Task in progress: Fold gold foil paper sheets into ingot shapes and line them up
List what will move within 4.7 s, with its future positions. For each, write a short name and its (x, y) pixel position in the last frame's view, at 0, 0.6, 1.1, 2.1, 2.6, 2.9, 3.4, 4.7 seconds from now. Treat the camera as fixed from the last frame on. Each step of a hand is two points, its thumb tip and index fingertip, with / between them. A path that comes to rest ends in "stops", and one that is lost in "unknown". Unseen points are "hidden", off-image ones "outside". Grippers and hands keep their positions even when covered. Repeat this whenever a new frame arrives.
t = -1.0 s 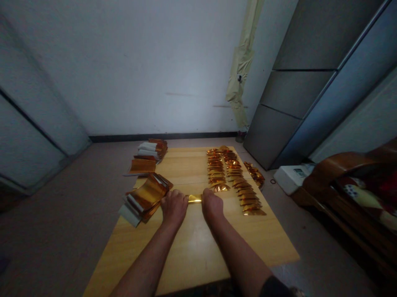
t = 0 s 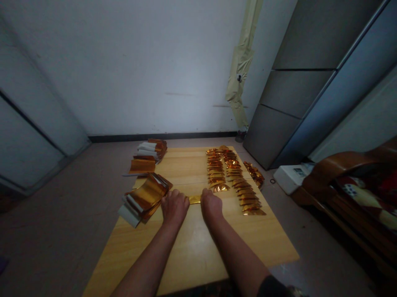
left hand: (186, 197)/(184, 201) (189, 200)/(190, 203) (190, 202)/(191, 201) (183, 202)/(191, 201) (184, 202)/(189, 194) (185, 203)/(187, 206) (188, 206)/(190, 206) (187, 200)/(190, 201)
right hand: (205, 195)/(205, 196) (201, 197)/(202, 198) (199, 201)/(202, 197) (211, 201)/(205, 196) (210, 202)/(204, 196) (209, 203)/(203, 199) (205, 204)/(201, 204) (206, 198)/(207, 204)

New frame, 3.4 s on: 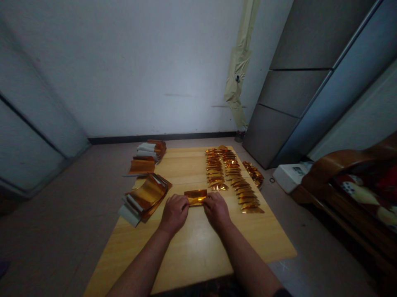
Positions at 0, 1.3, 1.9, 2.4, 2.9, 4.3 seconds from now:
left hand: (187, 205)/(190, 206) (186, 200)/(189, 201) (185, 200)/(189, 196) (186, 200)/(188, 200) (192, 201)/(192, 204) (187, 208)/(192, 207)
right hand: (205, 203)/(201, 203) (206, 197)/(206, 203) (206, 196)/(206, 198) (207, 196)/(207, 198) (202, 197)/(199, 197) (208, 200)/(203, 199)

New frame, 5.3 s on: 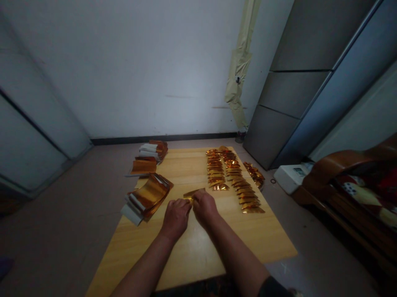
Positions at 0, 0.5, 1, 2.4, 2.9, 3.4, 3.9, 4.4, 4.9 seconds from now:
gold foil paper sheet: (193, 196) (191, 198) (191, 198) (199, 199) (199, 202) (199, 202) (199, 205) stops
left hand: (189, 207)/(193, 206) (183, 211)/(188, 208) (183, 211)/(189, 209) (193, 204)/(193, 205) (191, 205)/(193, 191) (188, 208)/(194, 203) (188, 212)/(194, 209) stops
right hand: (198, 200)/(193, 201) (195, 199)/(193, 200) (195, 198)/(194, 195) (206, 205)/(207, 208) (211, 208)/(208, 197) (212, 208)/(206, 206) (213, 210)/(208, 212) (207, 206)/(207, 210) (207, 202)/(202, 193)

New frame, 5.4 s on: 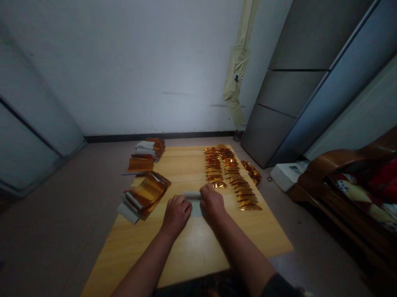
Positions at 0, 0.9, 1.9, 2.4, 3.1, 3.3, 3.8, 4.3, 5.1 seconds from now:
left hand: (191, 206)/(191, 207) (191, 206)/(192, 207) (189, 206)/(194, 200) (190, 206)/(194, 203) (191, 206)/(194, 202) (192, 207)/(196, 202) (190, 208)/(196, 203) stops
right hand: (204, 199)/(201, 195) (204, 197)/(202, 196) (199, 202)/(199, 204) (202, 207)/(203, 208) (203, 212)/(201, 209) (203, 213)/(202, 209) (200, 215)/(199, 207) (204, 204)/(200, 199) (196, 197)/(200, 195)

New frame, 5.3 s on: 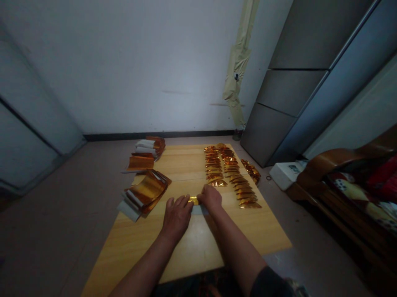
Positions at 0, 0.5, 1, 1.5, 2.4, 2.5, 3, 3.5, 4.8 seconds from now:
left hand: (188, 207)/(193, 204) (189, 206)/(193, 202) (193, 207)/(198, 202) (197, 206)/(199, 203) (195, 209)/(198, 207) (195, 209)/(199, 206) (193, 212)/(199, 209) (194, 210)/(197, 210) (198, 211)/(200, 208)
right hand: (201, 196)/(203, 194) (210, 197)/(203, 195) unknown

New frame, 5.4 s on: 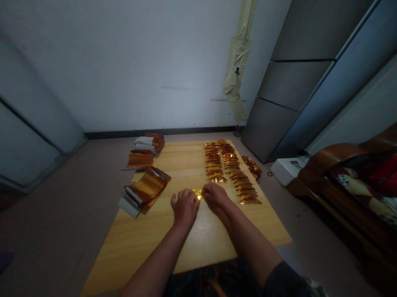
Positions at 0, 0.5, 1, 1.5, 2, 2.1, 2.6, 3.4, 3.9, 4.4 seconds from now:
left hand: (197, 199)/(197, 201) (196, 201)/(197, 200) (196, 199)/(200, 197) (193, 200)/(198, 199) (195, 201)/(197, 198) (195, 201)/(197, 198) (196, 201)/(198, 199) (190, 204)/(197, 199) stops
right hand: (207, 195)/(202, 195) (205, 196)/(202, 196) (207, 195)/(202, 197) (201, 205)/(200, 209) (200, 201)/(198, 201) (200, 201)/(199, 201) (199, 198)/(198, 201) (198, 194)/(198, 198) (196, 194)/(195, 192) (196, 193)/(196, 192)

